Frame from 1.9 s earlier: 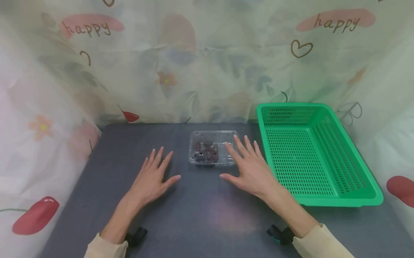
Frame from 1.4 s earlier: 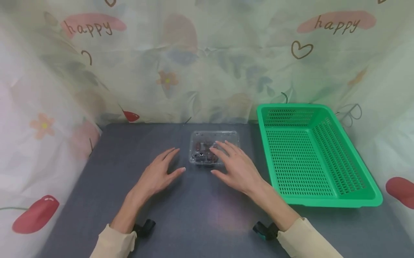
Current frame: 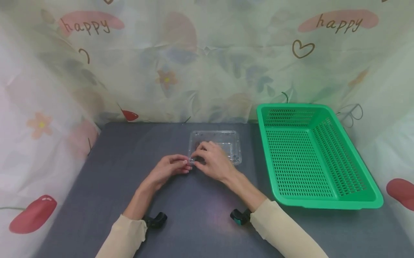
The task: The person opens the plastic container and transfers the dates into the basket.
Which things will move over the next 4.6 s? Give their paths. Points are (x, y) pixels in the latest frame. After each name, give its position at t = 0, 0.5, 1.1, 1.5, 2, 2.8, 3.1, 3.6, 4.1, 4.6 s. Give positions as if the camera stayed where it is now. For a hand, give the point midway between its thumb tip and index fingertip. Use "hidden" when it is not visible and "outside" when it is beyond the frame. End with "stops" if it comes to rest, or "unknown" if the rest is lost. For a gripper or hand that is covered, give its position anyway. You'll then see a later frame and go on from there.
right hand: (194, 159) (193, 159) (192, 159) (192, 161) (191, 160) (192, 157) (191, 154) (191, 141) (194, 130) (215, 115)

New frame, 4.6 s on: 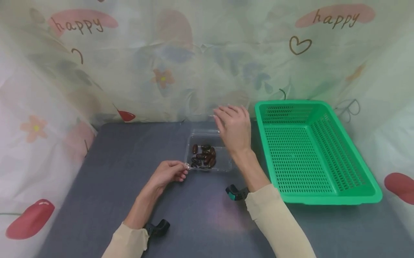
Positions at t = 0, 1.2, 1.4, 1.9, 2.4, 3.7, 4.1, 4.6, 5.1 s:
dark brown date: (213, 152) (213, 152) (213, 152) (213, 152) (213, 152) (205, 157) (202, 157) (199, 148) (203, 133)
left hand: (189, 166) (185, 171) (183, 165) (183, 158) (188, 154) stops
right hand: (214, 114) (229, 126) (228, 128) (218, 138) (212, 146) (203, 159) (203, 158) (200, 146) (206, 133)

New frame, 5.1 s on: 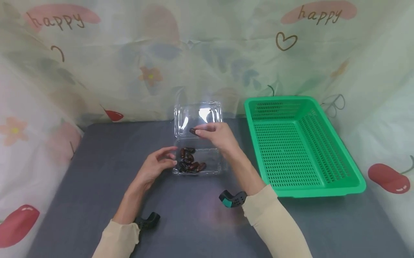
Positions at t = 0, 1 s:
dark brown date: (193, 131) (220, 103)
right hand: (197, 131) (222, 103)

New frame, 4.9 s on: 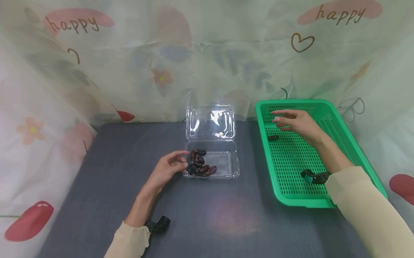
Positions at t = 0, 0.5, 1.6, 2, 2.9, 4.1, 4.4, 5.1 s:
dark brown date: (212, 170) (212, 170) (212, 170) (212, 170) (212, 170) (207, 171) (206, 171) (201, 168)
right hand: (272, 117) (265, 115) (228, 140) (219, 152) (211, 161) (207, 170) (207, 171) (201, 166)

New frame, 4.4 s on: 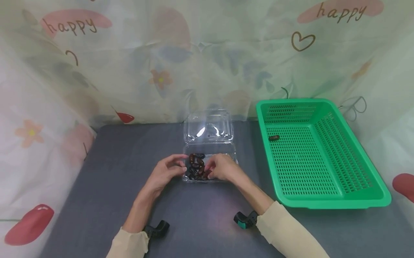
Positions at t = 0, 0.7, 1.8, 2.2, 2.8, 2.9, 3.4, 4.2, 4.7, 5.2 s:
dark brown date: (207, 173) (202, 170) (221, 151) (237, 141) (255, 128) (258, 127) (273, 120) (285, 124) (288, 131) (287, 137)
right hand: (207, 172) (202, 167) (224, 151) (238, 141) (256, 128) (258, 126) (274, 117) (284, 122) (288, 130) (288, 135)

